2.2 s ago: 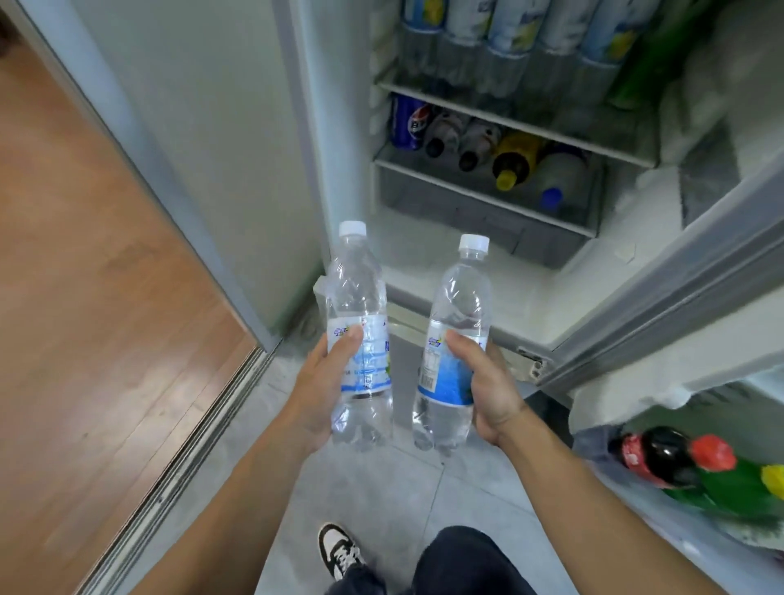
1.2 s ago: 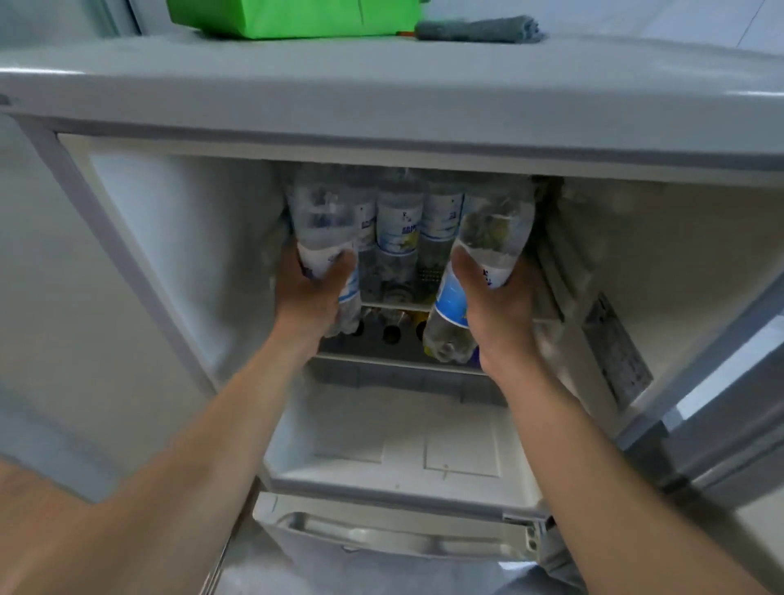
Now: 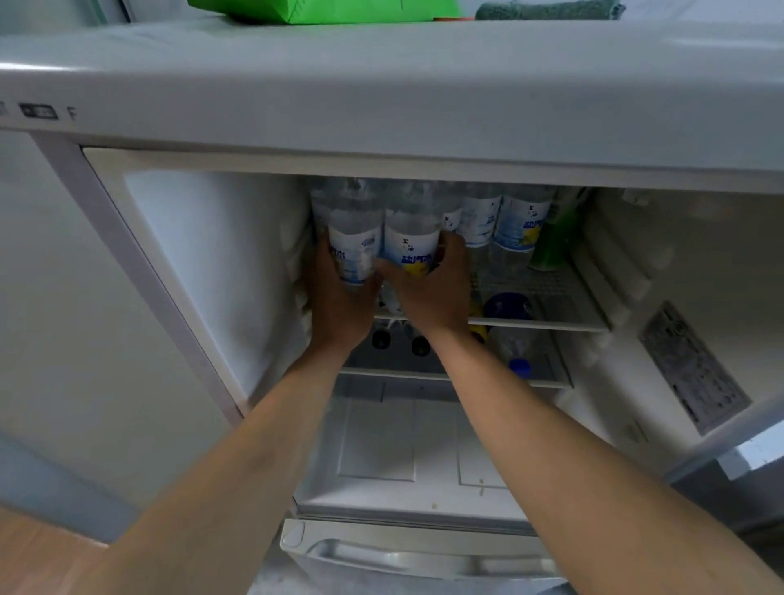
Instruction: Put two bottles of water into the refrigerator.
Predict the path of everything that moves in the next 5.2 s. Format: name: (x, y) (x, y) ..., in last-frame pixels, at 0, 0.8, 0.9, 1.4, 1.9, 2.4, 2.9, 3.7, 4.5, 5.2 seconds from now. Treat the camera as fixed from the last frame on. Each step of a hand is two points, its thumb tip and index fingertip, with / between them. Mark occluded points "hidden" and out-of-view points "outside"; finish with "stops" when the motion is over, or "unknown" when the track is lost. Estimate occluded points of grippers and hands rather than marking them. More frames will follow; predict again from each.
clear water bottle with white cap and blue-white label: (355, 242) (494, 249) (494, 245) (484, 239) (485, 239) (484, 239) (493, 239) (381, 252) (354, 243) (350, 242)
clear water bottle with white cap and blue-white label: (413, 243) (566, 246) (559, 245) (539, 242) (538, 242) (537, 242) (546, 242) (468, 253) (409, 245) (404, 243)
left hand: (380, 269)/(339, 229) (503, 282)/(473, 241) (504, 275)/(467, 237) (500, 270)/(453, 245) (451, 279)/(441, 254) (486, 268)/(465, 228) (510, 268)/(464, 234) (400, 269)/(376, 240) (365, 280)/(331, 237) (359, 305)/(337, 261)
right hand: (379, 260)/(426, 235) (522, 269)/(558, 248) (516, 264)/(553, 244) (499, 268)/(532, 241) (494, 270)/(532, 240) (495, 265)/(534, 242) (510, 273)/(518, 246) (433, 283)/(451, 255) (385, 276)/(426, 246) (414, 291)/(441, 274)

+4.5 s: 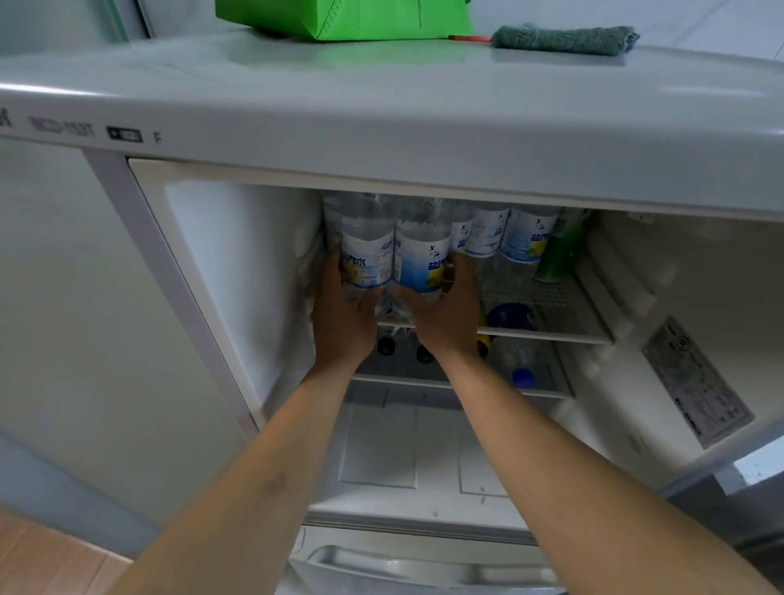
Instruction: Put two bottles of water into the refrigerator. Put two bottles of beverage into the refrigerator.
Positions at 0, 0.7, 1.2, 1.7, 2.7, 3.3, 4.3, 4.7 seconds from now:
left hand: (375, 288)/(343, 244) (369, 312)/(348, 269) (435, 408)/(426, 379) outside outside outside outside outside
right hand: (395, 285)/(436, 256) (423, 300)/(450, 284) (510, 451)/(515, 471) outside unknown

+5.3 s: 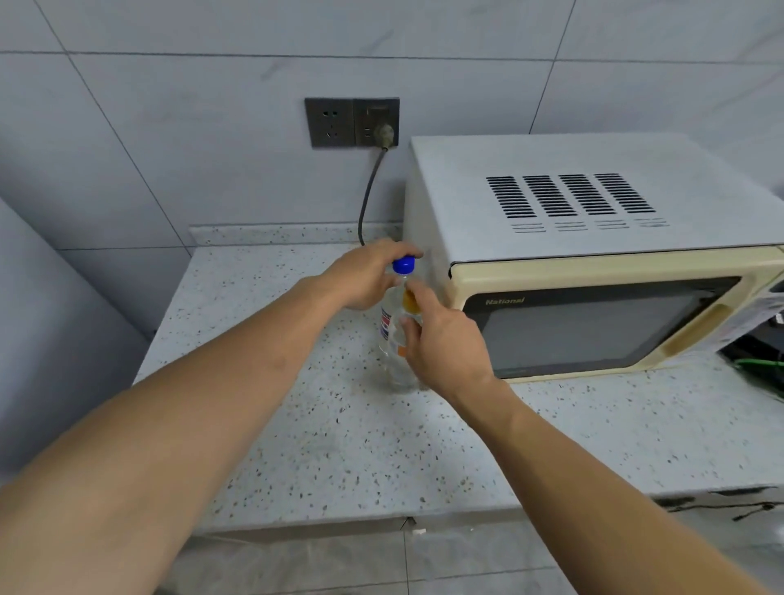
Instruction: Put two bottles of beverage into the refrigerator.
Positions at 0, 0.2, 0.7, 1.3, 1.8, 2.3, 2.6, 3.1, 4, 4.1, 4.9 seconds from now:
Pepsi bottle with blue cap and blue-yellow label: (392, 313) (385, 322) (327, 379) (322, 385) (310, 432) outside outside outside hidden outside outside
clear bottle with yellow cap and orange label: (407, 343) (405, 354) (410, 384) (416, 396) (428, 410) (400, 582) outside outside outside outside outside
left hand: (401, 275)/(415, 250) (392, 292)/(394, 270) (335, 347)/(327, 335) (342, 418)/(316, 381) (326, 466)/(307, 430) outside outside unknown
right hand: (403, 312)/(408, 276) (395, 323)/(413, 312) (397, 348)/(418, 349) (381, 428)/(411, 384) (393, 444)/(412, 412) outside outside outside outside outside outside

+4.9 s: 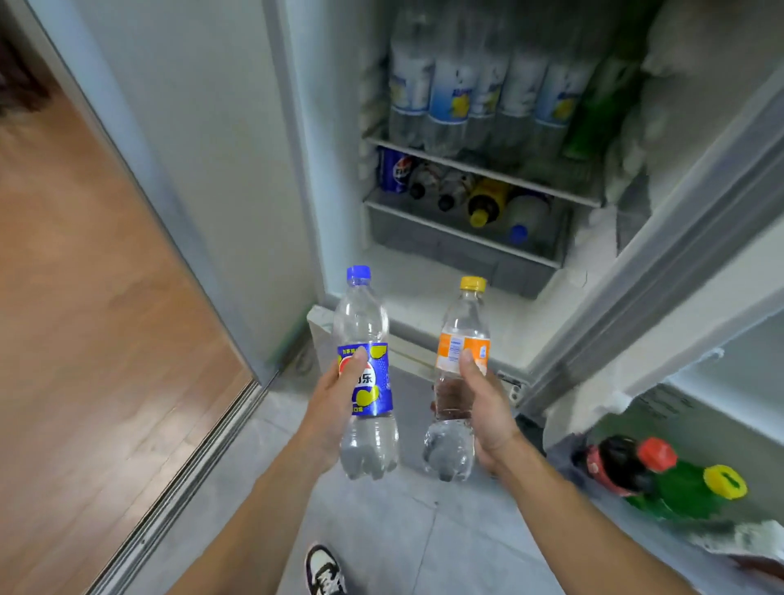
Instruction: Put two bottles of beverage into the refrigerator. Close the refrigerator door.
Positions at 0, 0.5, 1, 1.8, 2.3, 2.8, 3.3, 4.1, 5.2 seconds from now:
Pepsi bottle with blue cap and blue-yellow label: (365, 374) (421, 179) (518, 77) (525, 90) stops
clear bottle with yellow cap and orange label: (459, 378) (514, 218) (588, 107) (576, 95) (576, 95) (574, 89) (574, 89) (574, 89) hidden
upper refrigerator door: (698, 356) (698, 356) (698, 356) (698, 356) (698, 356) (698, 356) (698, 356) (698, 356) outside
left hand: (364, 355)/(374, 362) (436, 173)/(431, 178) (531, 92)/(519, 58) (522, 120)/(504, 80) (479, 146)/(480, 104) (406, 228)/(412, 232) (411, 305)/(402, 343) (617, 572)/outside outside
right hand: (456, 351)/(440, 367) (491, 214)/(513, 208) (562, 95)/(609, 86) (551, 115)/(585, 95) (551, 123)/(578, 107) (493, 214)/(494, 243) (497, 316)/(509, 352) outside unknown

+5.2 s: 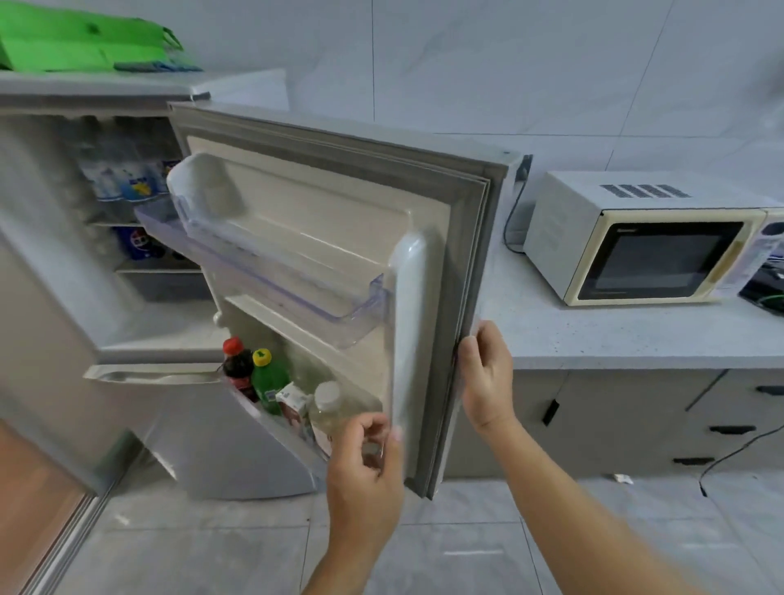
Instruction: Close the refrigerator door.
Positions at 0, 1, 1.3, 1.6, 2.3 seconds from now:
upper refrigerator door: (337, 288) (139, 282) (151, 260) (158, 250) (205, 244)
left hand: (394, 428)/(392, 421) outside outside outside outside
right hand: (465, 331)/(460, 347) outside outside outside (40, 263)/(62, 238)

